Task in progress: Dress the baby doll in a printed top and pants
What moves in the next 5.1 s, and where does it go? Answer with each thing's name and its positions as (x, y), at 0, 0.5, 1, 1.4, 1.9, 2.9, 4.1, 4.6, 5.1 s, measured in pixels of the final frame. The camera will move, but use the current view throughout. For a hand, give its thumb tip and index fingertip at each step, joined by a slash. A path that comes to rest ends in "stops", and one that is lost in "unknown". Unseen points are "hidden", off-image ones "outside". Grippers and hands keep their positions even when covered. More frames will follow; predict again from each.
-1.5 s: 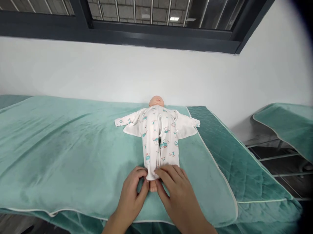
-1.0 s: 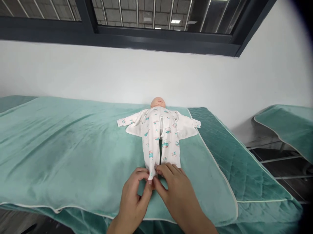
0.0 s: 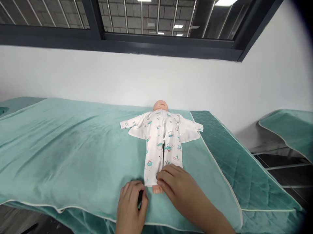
left hand: (144, 193)/(146, 191) (137, 168)/(137, 167) (137, 165)/(138, 167) (144, 142)/(147, 137) (152, 138)/(156, 137) (153, 139)/(153, 140) (147, 149)/(149, 154) (137, 141)/(141, 139) (135, 139)/(133, 136)
right hand: (162, 181)/(160, 186) (167, 124)/(164, 121) (165, 126)/(161, 124) (184, 139)/(178, 135) (175, 143)/(173, 142) (171, 145)/(168, 142) (176, 150)/(173, 152) (188, 137)/(187, 138) (194, 131)/(197, 134)

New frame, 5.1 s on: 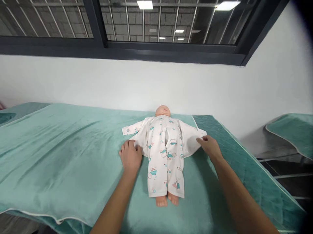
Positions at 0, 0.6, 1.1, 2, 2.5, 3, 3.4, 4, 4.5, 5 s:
white printed baby top: (164, 128) (161, 130) (162, 130) (163, 137) (164, 136) (166, 135) (166, 139) stops
left hand: (137, 146)/(135, 142) (133, 140)/(129, 138) (163, 134)/(163, 135) (161, 146)/(169, 144) (161, 149)/(160, 142) (162, 142)/(164, 142) (163, 111)/(165, 114) (165, 109)/(165, 111) (165, 113)/(166, 114) (168, 112)/(167, 114)
right hand: (198, 138)/(201, 141) (172, 152)/(171, 152) (165, 114)/(170, 119) (156, 117)/(159, 119) (162, 112)/(165, 116) (165, 114)/(167, 116) (168, 114)/(171, 118) (168, 111)/(167, 115) (168, 114)/(166, 115) (166, 117)/(166, 116)

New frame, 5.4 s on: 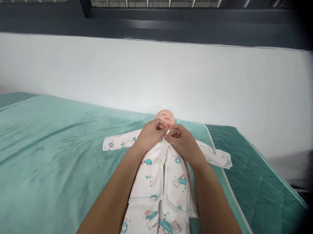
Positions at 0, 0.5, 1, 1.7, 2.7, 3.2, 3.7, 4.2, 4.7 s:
left hand: (167, 129)/(169, 129) (162, 130)/(169, 128) (161, 129)/(165, 133) (160, 128)/(169, 128) (160, 128)/(169, 129) (160, 129)/(171, 130) (160, 136)/(163, 138) (164, 147)/(165, 150) (165, 148)/(165, 149)
right hand: (165, 135)/(168, 130) (171, 132)/(169, 133) (172, 133)/(169, 135) (171, 133)/(165, 133) (173, 133)/(165, 133) (177, 132)/(172, 128) (164, 143)/(173, 151) (170, 148)/(170, 153) (166, 151)/(167, 147)

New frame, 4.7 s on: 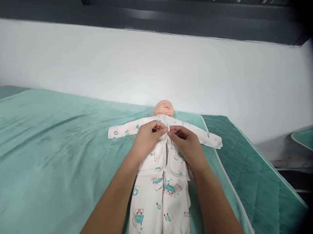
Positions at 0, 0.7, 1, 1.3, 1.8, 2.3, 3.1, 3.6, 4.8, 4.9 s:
left hand: (168, 129)/(167, 131) (166, 131)/(166, 128) (165, 131)/(165, 128) (164, 130)/(164, 128) (165, 146)/(163, 148) (168, 147)/(166, 151) (170, 149)/(166, 146) (170, 145)/(166, 144) (167, 143)/(164, 150) (167, 142)/(163, 150)
right hand: (169, 132)/(168, 130) (163, 138)/(166, 130) (163, 137)/(165, 129) (164, 136)/(167, 129) (170, 153)/(175, 158) (172, 144)/(175, 153) (173, 138)/(170, 147) (170, 143)/(169, 145) (175, 140)/(173, 143) (175, 139)/(174, 143)

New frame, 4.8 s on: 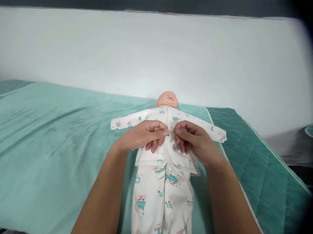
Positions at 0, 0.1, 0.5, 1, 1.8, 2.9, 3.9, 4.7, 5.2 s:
left hand: (169, 132)/(166, 140) (169, 131)/(165, 139) (169, 130)/(166, 139) (167, 129)/(165, 137) (161, 118)/(162, 117) (172, 123)/(174, 112) (161, 116)/(162, 107) (116, 126)/(119, 118) (114, 127)/(115, 118)
right hand: (177, 129)/(176, 133) (178, 129)/(177, 133) (181, 128)/(180, 131) (181, 124)/(179, 124) (191, 119)/(184, 121) (182, 121)/(176, 117) (187, 120)/(185, 110) (210, 143)/(219, 136) (211, 143)/(219, 136)

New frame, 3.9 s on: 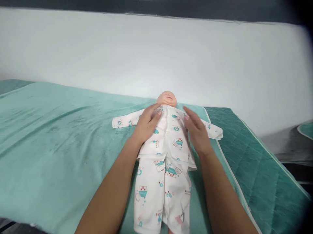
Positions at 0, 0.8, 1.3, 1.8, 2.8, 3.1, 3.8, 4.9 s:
white printed baby pants: (163, 190) (163, 190) (163, 190) (163, 190) (160, 203) (165, 210) (170, 216) (167, 207)
white printed baby top: (167, 132) (167, 130) (167, 129) (169, 139) stops
left hand: (161, 114)/(163, 105) (118, 125)/(121, 116) (116, 125)/(117, 116) (118, 167)/(118, 149) outside outside outside outside
right hand: (186, 118)/(184, 108) (208, 141)/(217, 134) (209, 141)/(217, 133) (210, 182)/(216, 165) outside outside outside outside

